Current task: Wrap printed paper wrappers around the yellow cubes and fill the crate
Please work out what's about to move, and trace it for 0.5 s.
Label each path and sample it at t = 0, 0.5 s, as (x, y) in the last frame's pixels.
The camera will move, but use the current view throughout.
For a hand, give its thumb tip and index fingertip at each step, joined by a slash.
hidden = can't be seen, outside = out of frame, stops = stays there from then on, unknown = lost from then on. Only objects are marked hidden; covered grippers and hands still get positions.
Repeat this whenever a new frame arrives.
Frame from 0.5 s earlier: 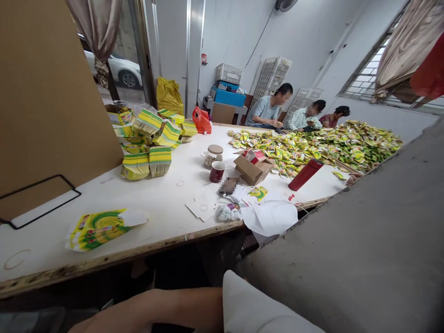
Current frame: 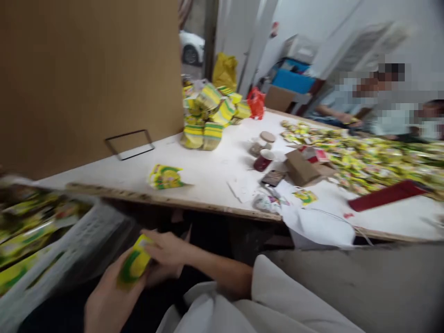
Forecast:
yellow-green printed paper wrapper: (135, 262) outside
left hand: (146, 271)/(134, 255) (29, 280)/outside
right hand: (141, 252)/(138, 234) (163, 200)/(162, 192)

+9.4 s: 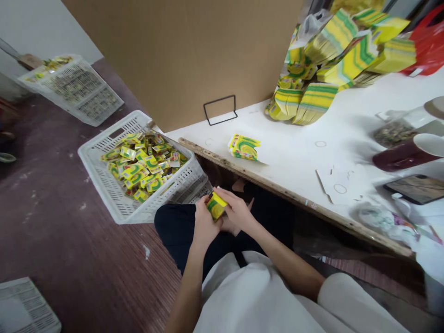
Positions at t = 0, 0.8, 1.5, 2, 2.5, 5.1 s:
yellow-green printed paper wrapper: (216, 205) (214, 207) (143, 168) hidden hidden hidden
yellow-green printed paper wrapper: (246, 148) (246, 148) (246, 148) (246, 146) (246, 145) (199, 202)
left hand: (219, 216)/(210, 196) (219, 218)/(212, 201) (171, 187)/(121, 183) (206, 206)/(198, 195) (211, 210)/(206, 199) (199, 200)/(193, 200)
right hand: (224, 203)/(211, 189) (217, 212)/(215, 212) (237, 170)/(236, 160) (251, 155)/(254, 151) (253, 155)/(257, 150) (207, 203)/(209, 202)

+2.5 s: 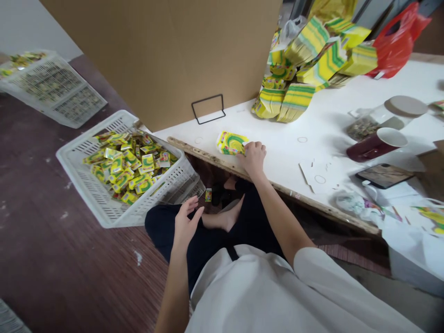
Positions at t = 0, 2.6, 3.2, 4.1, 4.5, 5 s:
yellow-green printed paper wrapper: (234, 143) (190, 200) (200, 203) (200, 202) (201, 204) (203, 199)
left hand: (203, 207)/(197, 198) (190, 198)/(184, 199) (209, 208)/(194, 198) unknown
right hand: (241, 153)/(245, 148) (198, 201)/(200, 200) (199, 199)/(205, 178) (206, 200)/(195, 188) (210, 206)/(205, 205) (211, 201)/(206, 199)

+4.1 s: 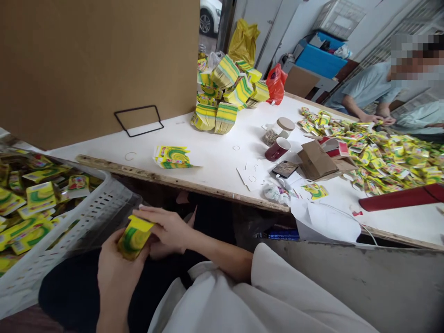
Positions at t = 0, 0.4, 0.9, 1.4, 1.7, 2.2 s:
yellow-green printed paper wrapper: (135, 237) (138, 238) (141, 231) (145, 224) (149, 219) hidden
right hand: (145, 231)/(127, 220) (150, 237)/(144, 238) (152, 230)/(145, 229) (150, 225)/(139, 209) (154, 209)/(148, 197) (183, 164)/(186, 159)

